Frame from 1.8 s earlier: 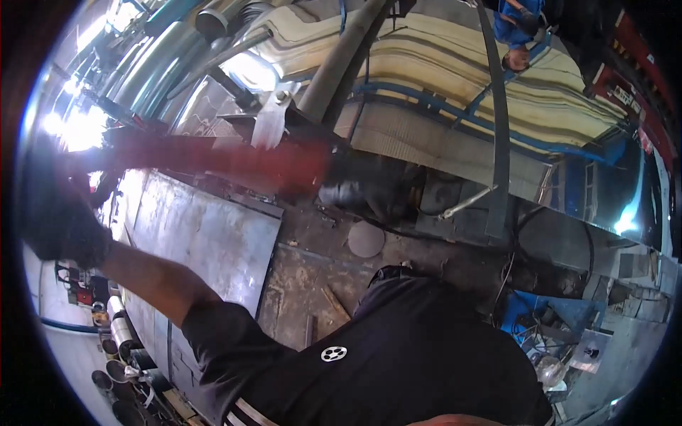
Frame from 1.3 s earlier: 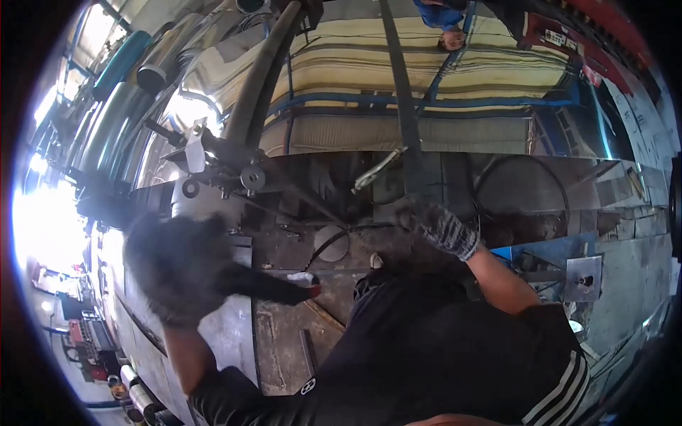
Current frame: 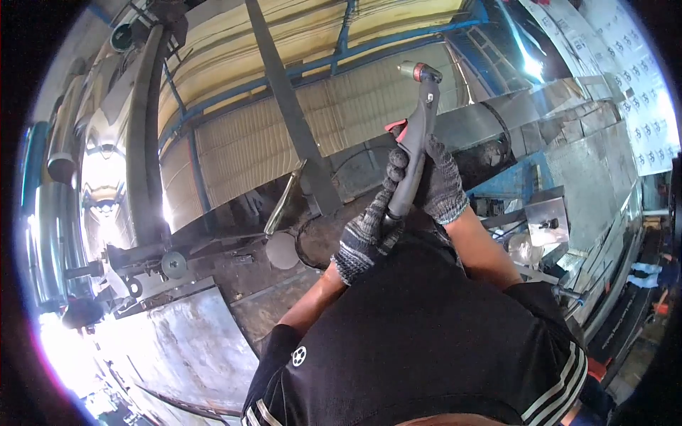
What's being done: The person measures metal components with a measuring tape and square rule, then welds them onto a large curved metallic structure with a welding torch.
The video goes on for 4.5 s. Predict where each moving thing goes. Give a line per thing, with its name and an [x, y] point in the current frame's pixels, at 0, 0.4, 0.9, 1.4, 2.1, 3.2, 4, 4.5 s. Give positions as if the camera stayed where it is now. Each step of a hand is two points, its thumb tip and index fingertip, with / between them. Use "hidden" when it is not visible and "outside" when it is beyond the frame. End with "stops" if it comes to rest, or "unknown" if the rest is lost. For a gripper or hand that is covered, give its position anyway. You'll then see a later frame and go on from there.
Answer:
black and red cutting torch with hose: [418, 133] [420, 97] outside outside hidden outside outside outside
left hand: [399, 228]/[388, 188] [408, 192]/[391, 146] [396, 191]/[383, 180] [419, 157]/[395, 147] outside/[252, 0] [263, 45]/[262, 40] [268, 45]/[265, 42] [253, 40]/[249, 35]
right hand: [436, 131]/[394, 134] [443, 95]/[393, 102] outside outside unknown

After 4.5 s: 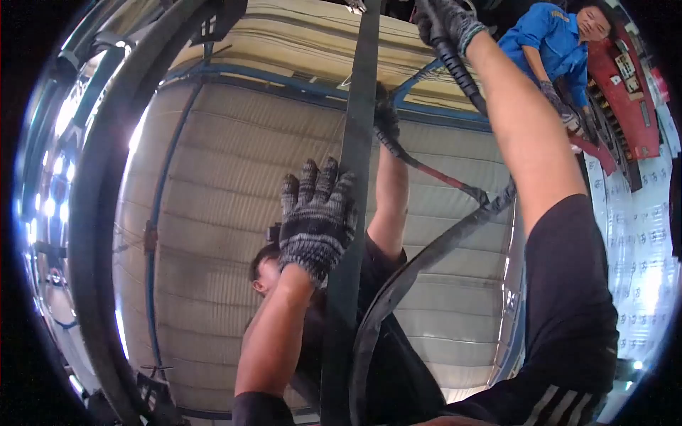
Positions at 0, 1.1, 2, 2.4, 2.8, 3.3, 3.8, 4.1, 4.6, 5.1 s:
black and red cutting torch with hose: [439, 37] [393, 59] [390, 58] [391, 59] [389, 55] [390, 57] [389, 60] [385, 66] [383, 69] [382, 75]
right hand: outside/[419, 4] [380, 13]/[374, 28] [376, 15]/[374, 32] [382, 14]/[379, 31] [379, 15]/[379, 33] [378, 18]/[376, 36] [374, 23]/[372, 41] [375, 26]/[372, 46] [373, 28]/[369, 48] [376, 32]/[368, 53]

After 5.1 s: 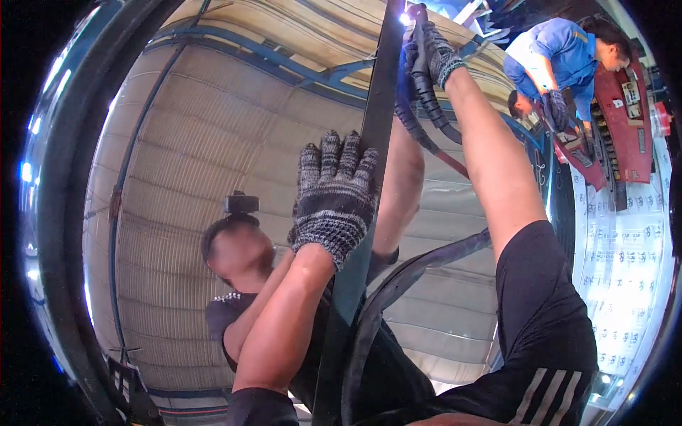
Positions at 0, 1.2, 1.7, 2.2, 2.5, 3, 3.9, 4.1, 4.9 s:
black and red cutting torch with hose: [421, 59] [422, 80] [420, 91] [421, 111] [430, 112] [437, 103] [436, 90] [440, 91] [459, 107]
left hand: [367, 179]/[366, 153] [371, 185]/[370, 151] [369, 185]/[369, 152] [377, 184]/[373, 152] [385, 186]/[382, 154] [390, 186]/[387, 153] [401, 183]/[398, 146] [408, 180]/[404, 146] [413, 191]/[406, 155]
right hand: [424, 15]/[412, 34] [439, 23]/[407, 51] [445, 35]/[404, 50] [444, 52]/[409, 71] [451, 55]/[421, 78] [463, 49]/[427, 77] [454, 53]/[423, 71] [456, 57]/[426, 79] [482, 42]/[452, 68]

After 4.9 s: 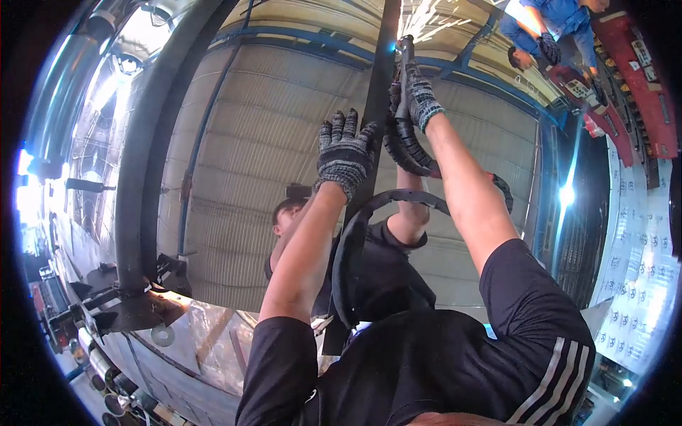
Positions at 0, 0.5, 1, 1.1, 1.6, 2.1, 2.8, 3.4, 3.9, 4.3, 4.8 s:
black and red cutting torch with hose: [404, 91] [405, 93] [406, 91] [406, 92] [404, 99] [399, 106] [400, 116] [399, 131] [398, 139] stops
left hand: [374, 142]/[371, 123] [372, 152]/[370, 130] [373, 154]/[371, 131] [374, 153]/[371, 130] [376, 161]/[366, 132] [371, 177]/[361, 140] [373, 192]/[362, 149] [384, 232]/[385, 213] [382, 312]/[384, 302] [377, 315]/[378, 305] [327, 315]/[319, 310]
right hand: [410, 46]/[397, 68] [411, 61]/[397, 79] [410, 63]/[398, 77] [408, 64]/[398, 79] [412, 69]/[395, 84] [408, 73]/[391, 87] [413, 82]/[389, 100] [408, 101]/[389, 120] [404, 104]/[388, 119] [403, 108]/[388, 123] [404, 116]/[387, 133]

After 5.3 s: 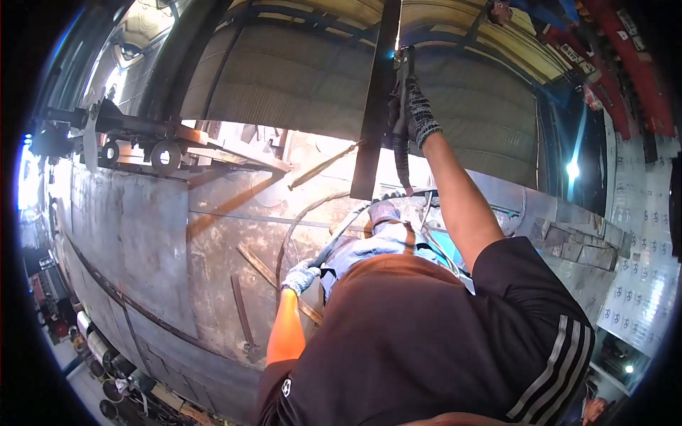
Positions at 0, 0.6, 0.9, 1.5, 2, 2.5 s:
black and red cutting torch with hose: [403, 96] [401, 102] [400, 109] [395, 120] [397, 130] [395, 138]
left hand: [318, 270]/[316, 266] [342, 165]/[348, 160] [355, 147]/[362, 142] [364, 157]/[369, 154] [364, 152]/[370, 152] [364, 151]/[371, 155]
right hand: [410, 76]/[395, 92] [409, 87]/[393, 101] [409, 92]/[392, 106] [403, 108]/[386, 125] [404, 119]/[385, 136] [402, 131]/[385, 144]

